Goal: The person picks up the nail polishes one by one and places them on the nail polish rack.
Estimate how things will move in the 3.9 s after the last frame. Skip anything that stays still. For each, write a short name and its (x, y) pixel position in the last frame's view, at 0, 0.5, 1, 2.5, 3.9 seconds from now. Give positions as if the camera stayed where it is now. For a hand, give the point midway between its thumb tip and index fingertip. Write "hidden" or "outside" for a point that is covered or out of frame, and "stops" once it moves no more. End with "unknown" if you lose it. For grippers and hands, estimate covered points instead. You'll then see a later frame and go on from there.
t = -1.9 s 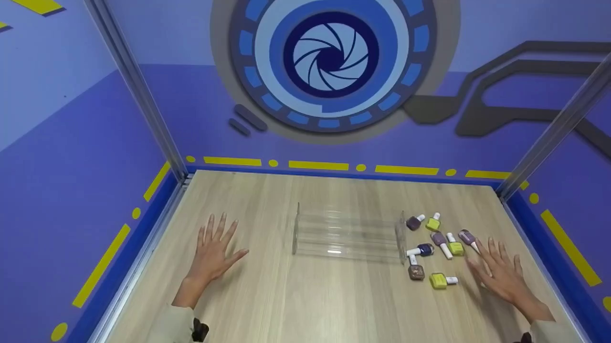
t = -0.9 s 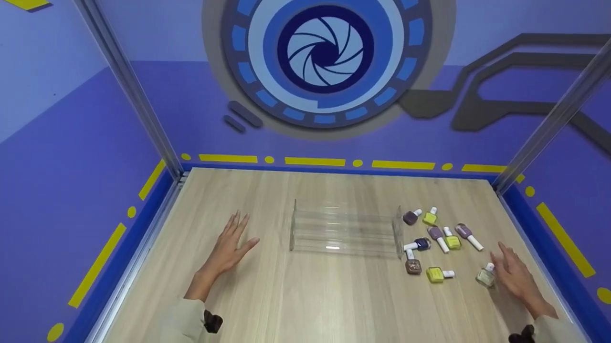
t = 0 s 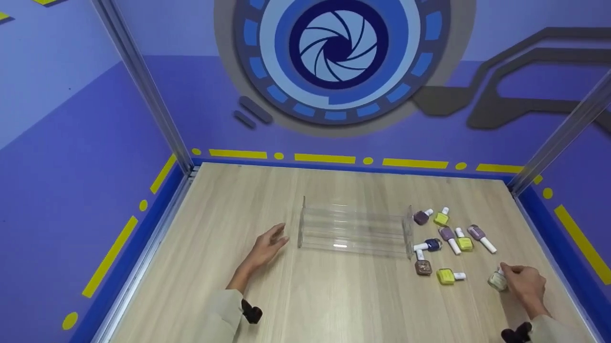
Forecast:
pale green nail polish bottle: (497, 279) (497, 280) (497, 279) (500, 278) (478, 258)
left hand: (290, 233) (299, 228) (307, 224) stops
right hand: (509, 271) (506, 273) (505, 274) (510, 271) (485, 254)

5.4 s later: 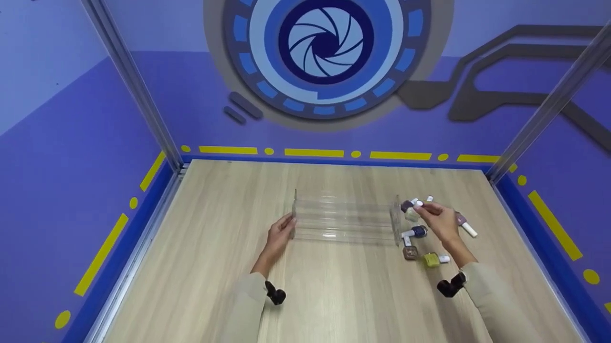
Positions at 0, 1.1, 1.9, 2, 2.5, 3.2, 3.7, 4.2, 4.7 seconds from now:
pale green nail polish bottle: (413, 212) (377, 196) (358, 193) (356, 192) (344, 189) (329, 189) (330, 190) (320, 192) (310, 195)
right hand: (420, 210) (382, 194) (363, 190) (361, 190) (349, 186) (333, 187) (334, 189) (324, 189) (313, 194)

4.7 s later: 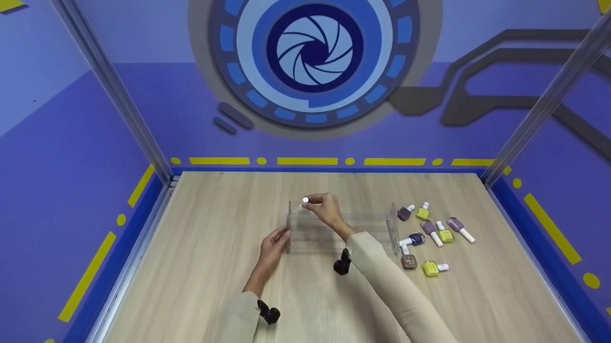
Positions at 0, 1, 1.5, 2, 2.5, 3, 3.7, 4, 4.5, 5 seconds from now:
right hand: (307, 204) (322, 201) (382, 200) (430, 216) (433, 235) (422, 249) (410, 253) (406, 255) (409, 253) (417, 246)

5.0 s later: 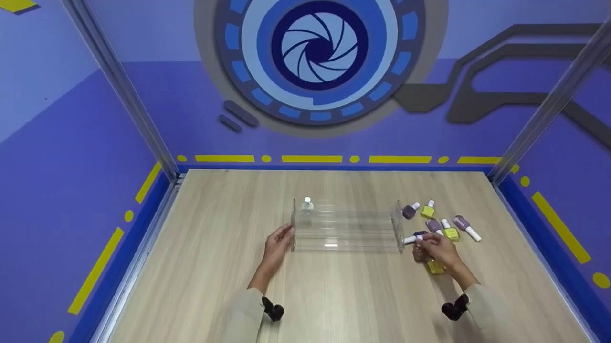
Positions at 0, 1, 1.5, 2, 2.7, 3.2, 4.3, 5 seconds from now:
brown nail polish bottle: (419, 251) (427, 235) (422, 227) (400, 222) (376, 218) (362, 216) (328, 218) (313, 218)
right hand: (422, 244) (432, 230) (426, 222) (406, 218) (381, 216) (366, 214) (332, 215) (316, 217)

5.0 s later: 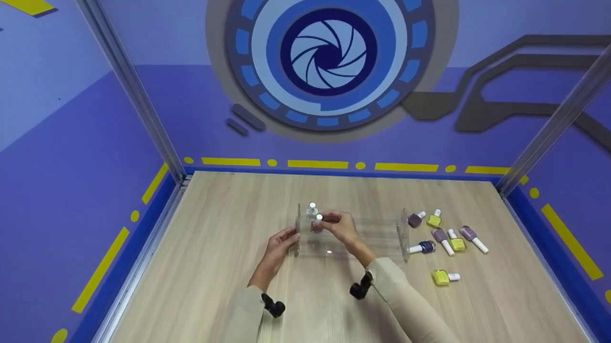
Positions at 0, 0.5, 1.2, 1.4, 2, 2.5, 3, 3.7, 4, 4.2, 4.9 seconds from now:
right hand: (320, 223) (316, 227) (316, 229) (320, 226) (367, 214) (416, 209) (431, 212) (422, 221) (421, 222) stops

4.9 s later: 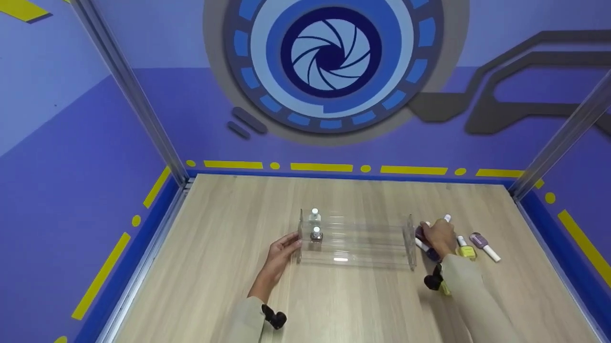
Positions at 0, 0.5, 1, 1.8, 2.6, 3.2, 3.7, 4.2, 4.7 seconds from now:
dark purple square nail polish bottle: (420, 232) (422, 236) (424, 235) (435, 231) (435, 232) (397, 234) (373, 241) (357, 243) (339, 246)
right hand: (428, 232) (430, 236) (430, 234) (441, 228) (442, 227) (403, 231) (378, 238) (364, 242) (344, 245)

